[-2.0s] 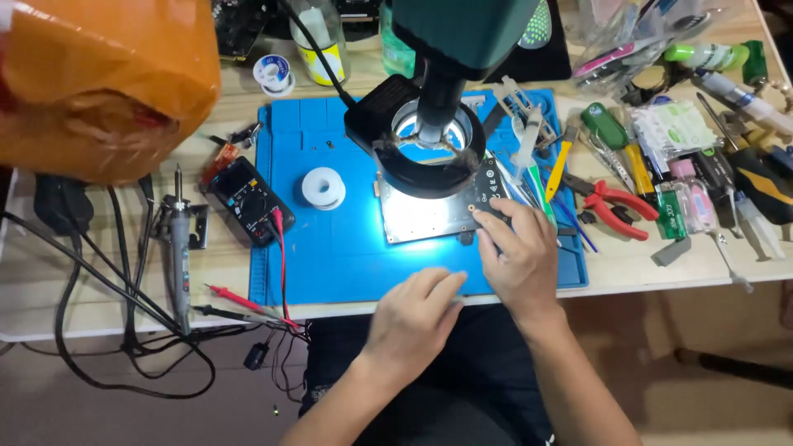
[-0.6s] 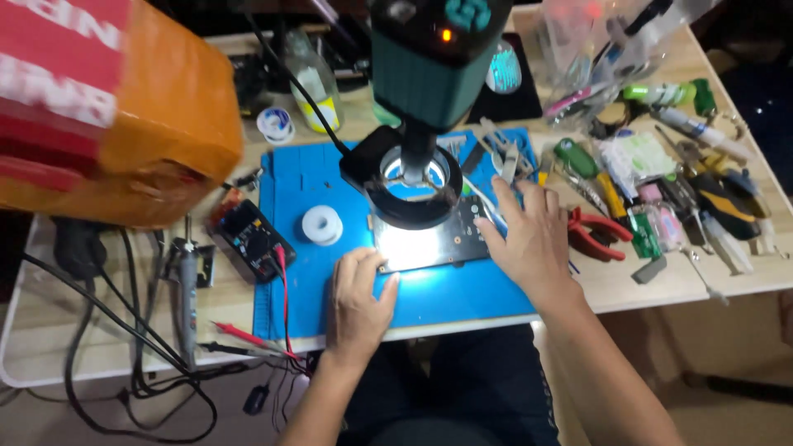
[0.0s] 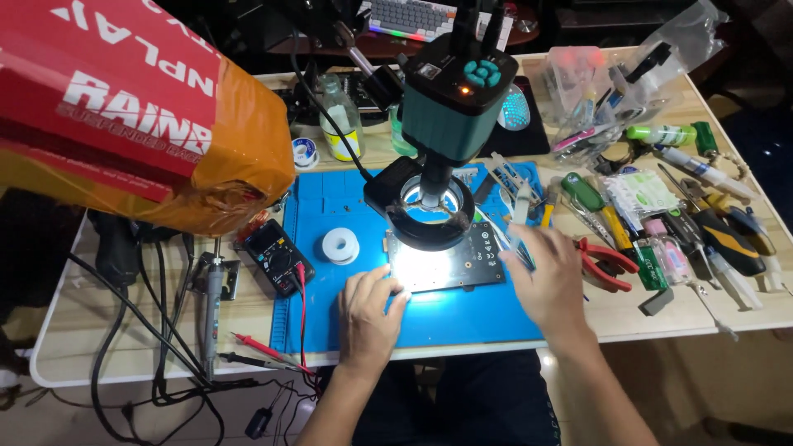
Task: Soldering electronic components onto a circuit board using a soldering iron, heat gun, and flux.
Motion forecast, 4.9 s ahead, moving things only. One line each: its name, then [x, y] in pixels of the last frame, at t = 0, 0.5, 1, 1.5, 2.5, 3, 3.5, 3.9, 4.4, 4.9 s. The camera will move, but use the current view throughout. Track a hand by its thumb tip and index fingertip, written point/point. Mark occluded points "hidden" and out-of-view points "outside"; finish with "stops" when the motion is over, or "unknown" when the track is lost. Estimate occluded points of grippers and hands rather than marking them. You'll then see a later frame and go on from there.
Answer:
clear flux syringe: [520, 211] [472, 271] [470, 282] [474, 294] [462, 298] [458, 300] stops
right hand: [505, 253]/[511, 228] [484, 306]/[482, 274] [491, 312]/[481, 282] [499, 326]/[491, 292] [484, 322]/[471, 295] [479, 322]/[466, 296] [477, 325]/[463, 300] stops

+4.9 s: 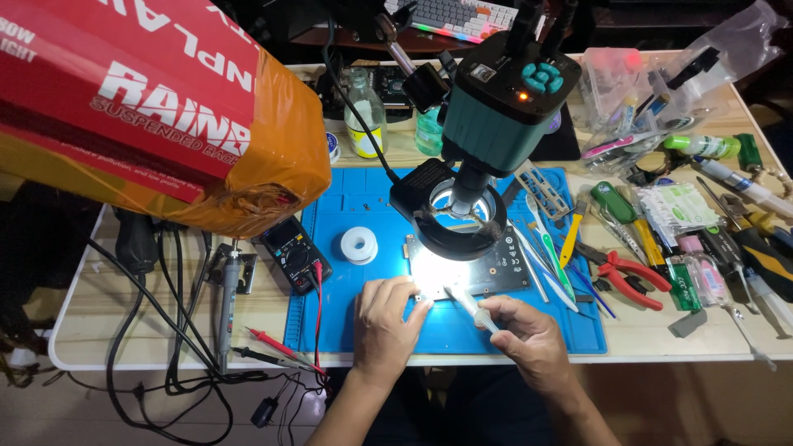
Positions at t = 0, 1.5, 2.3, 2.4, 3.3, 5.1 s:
clear flux syringe: [475, 308] [474, 310] [475, 311] [476, 310] [601, 216] [591, 218]
left hand: [428, 304]/[419, 293] [430, 305]/[419, 295] [430, 303]/[420, 293] [431, 303]/[421, 293] [398, 343]/[386, 322] outside
right hand: [494, 334]/[482, 305] [494, 335]/[481, 306] [494, 336]/[482, 308] [497, 336]/[483, 306] [584, 256]/[589, 232] [422, 415]/[427, 393]

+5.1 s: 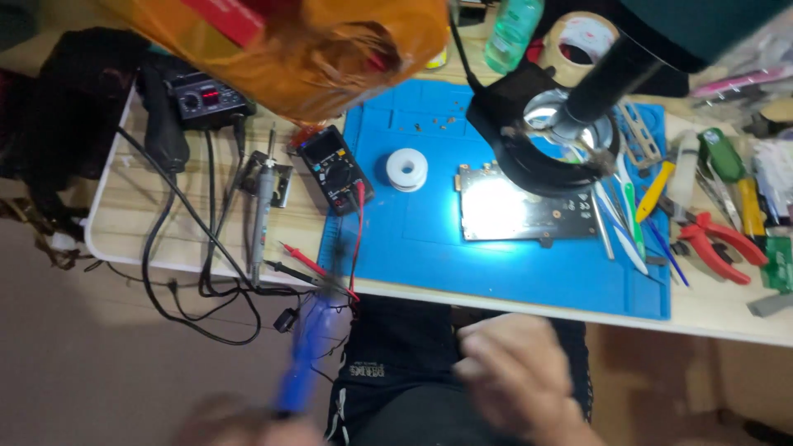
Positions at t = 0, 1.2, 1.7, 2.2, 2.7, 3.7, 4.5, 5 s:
blue-handled soldering iron: hidden [591, 329] [559, 335] [549, 322] [533, 279] [552, 277] [545, 275] [545, 275]
white solder wire spool: [405, 170] [417, 171] [495, 348] [485, 339] [468, 302] [420, 237] stops
left hand: [346, 410]/[345, 433] [431, 175]/[419, 146] [516, 338]/[521, 334] [505, 339]/[516, 330] [500, 291]/[491, 299] [442, 222]/[444, 224] stops
right hand: [466, 362]/[476, 342] [585, 361]/[594, 335] [546, 365]/[549, 354] [532, 346]/[536, 337] [520, 308]/[522, 294] [564, 292]/[565, 280] [556, 289]/[557, 280] [555, 289]/[557, 280]

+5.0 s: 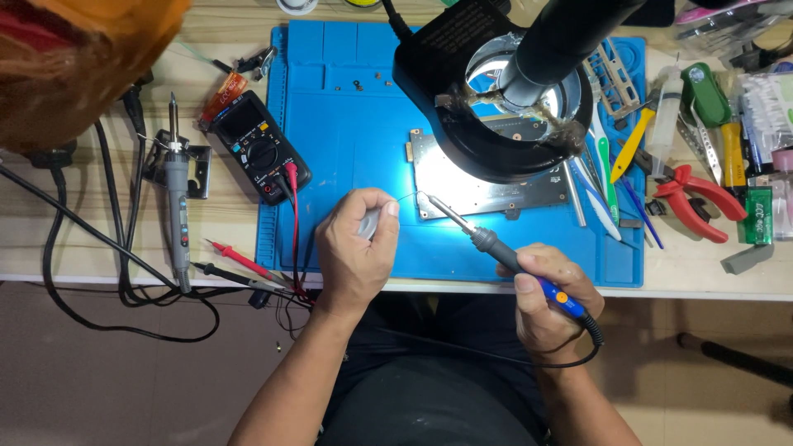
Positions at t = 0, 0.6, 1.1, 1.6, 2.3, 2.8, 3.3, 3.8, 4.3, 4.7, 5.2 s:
blue-handled soldering iron: [508, 256] [508, 256] [508, 256] [507, 255] [508, 255] [525, 256] [528, 251] [514, 253] stops
white solder wire spool: [368, 223] [368, 223] [369, 222] [368, 222] [367, 222] [355, 215] [345, 208] stops
black heat gun: [47, 156] [47, 156] [47, 156] [47, 156] [47, 156] [47, 156] [47, 156] [10, 92] outside outside [15, 82]
left hand: [390, 204]/[393, 206] [388, 203]/[393, 206] [391, 204]/[395, 205] [391, 204]/[395, 205] [390, 204]/[393, 203] [392, 200]/[375, 168] outside [52, 105]/[16, 103] outside outside [59, 108]/outside
right hand: [519, 272]/[521, 262] [519, 271]/[520, 260] [519, 272]/[519, 262] [519, 272]/[520, 262] [521, 270]/[522, 261] [536, 274]/[544, 261] [538, 272]/[546, 260] [525, 273]/[526, 258] stops

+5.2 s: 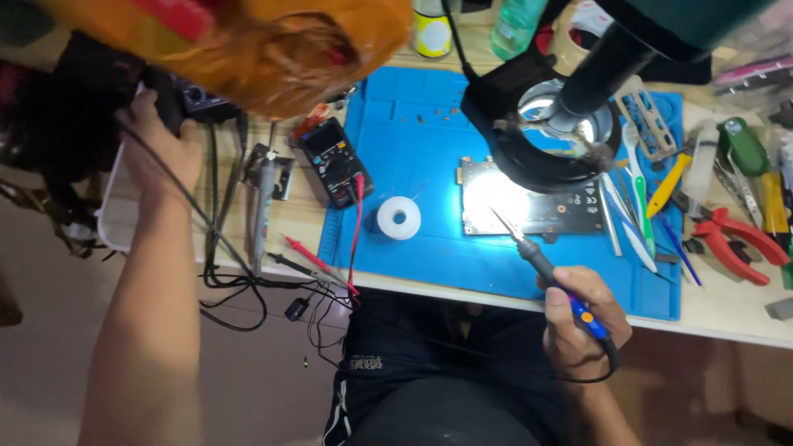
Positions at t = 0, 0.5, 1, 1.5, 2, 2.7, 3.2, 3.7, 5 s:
blue-handled soldering iron: [546, 269] [545, 268] [569, 261] [566, 264] [563, 265] stops
black heat gun: [165, 102] [173, 146] stops
left hand: [186, 123]/[152, 95] [293, 276]/[278, 272] [413, 213]/[418, 193] [462, 201]/[463, 204] [471, 208]/[462, 217] stops
right hand: [552, 290]/[559, 273] [553, 286]/[557, 273] [574, 270]/[573, 260] [569, 268]/[565, 261] [565, 274]/[563, 263] [562, 276]/[561, 265] stops

